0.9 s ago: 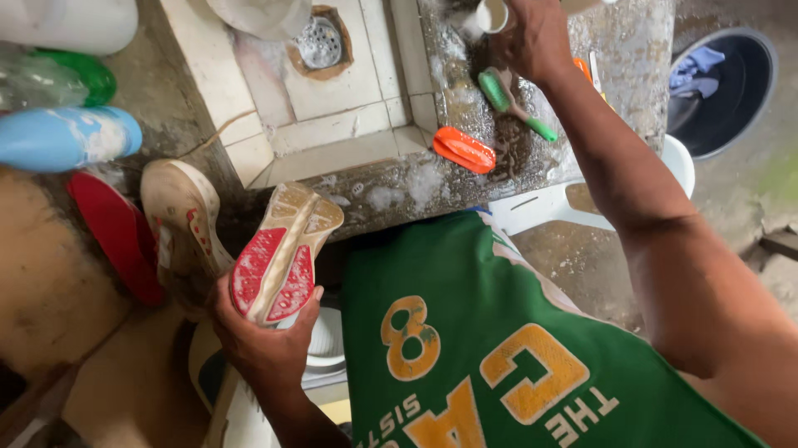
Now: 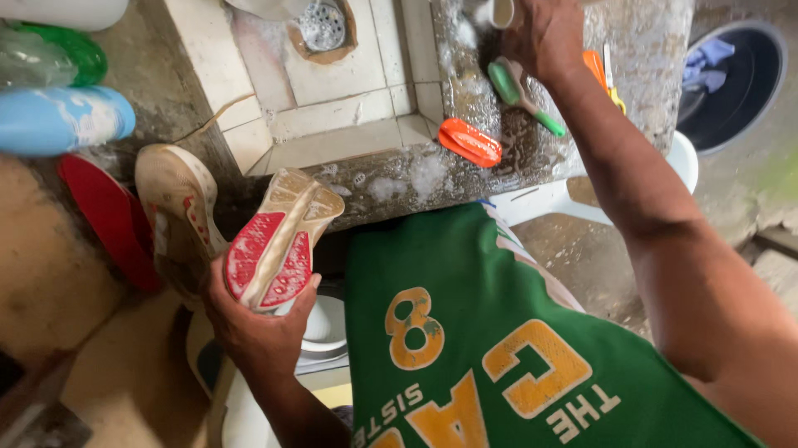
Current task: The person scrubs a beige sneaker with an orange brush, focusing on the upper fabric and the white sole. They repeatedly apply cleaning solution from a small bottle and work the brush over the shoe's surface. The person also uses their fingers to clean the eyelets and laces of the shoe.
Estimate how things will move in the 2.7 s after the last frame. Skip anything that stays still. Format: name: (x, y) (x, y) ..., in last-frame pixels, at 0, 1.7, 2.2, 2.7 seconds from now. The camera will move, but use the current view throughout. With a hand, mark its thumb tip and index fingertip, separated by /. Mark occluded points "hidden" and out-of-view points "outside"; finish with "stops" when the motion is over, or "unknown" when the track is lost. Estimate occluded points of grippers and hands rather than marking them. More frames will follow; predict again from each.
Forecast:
beige sneaker with red sole patches: (281, 243) (285, 253) (298, 261) (300, 256)
orange scrub brush: (470, 142) (465, 147) (275, 32) (260, 20)
small white cleaner container: (504, 12) hidden hidden outside
left hand: (320, 289)/(224, 268) (320, 288)/(225, 263) (338, 298)/(239, 280) (340, 295)/(254, 268)
right hand: (513, 46)/(509, 2) (464, 166)/(474, 125) (288, 37)/(289, 20) (272, 32)/(268, 10)

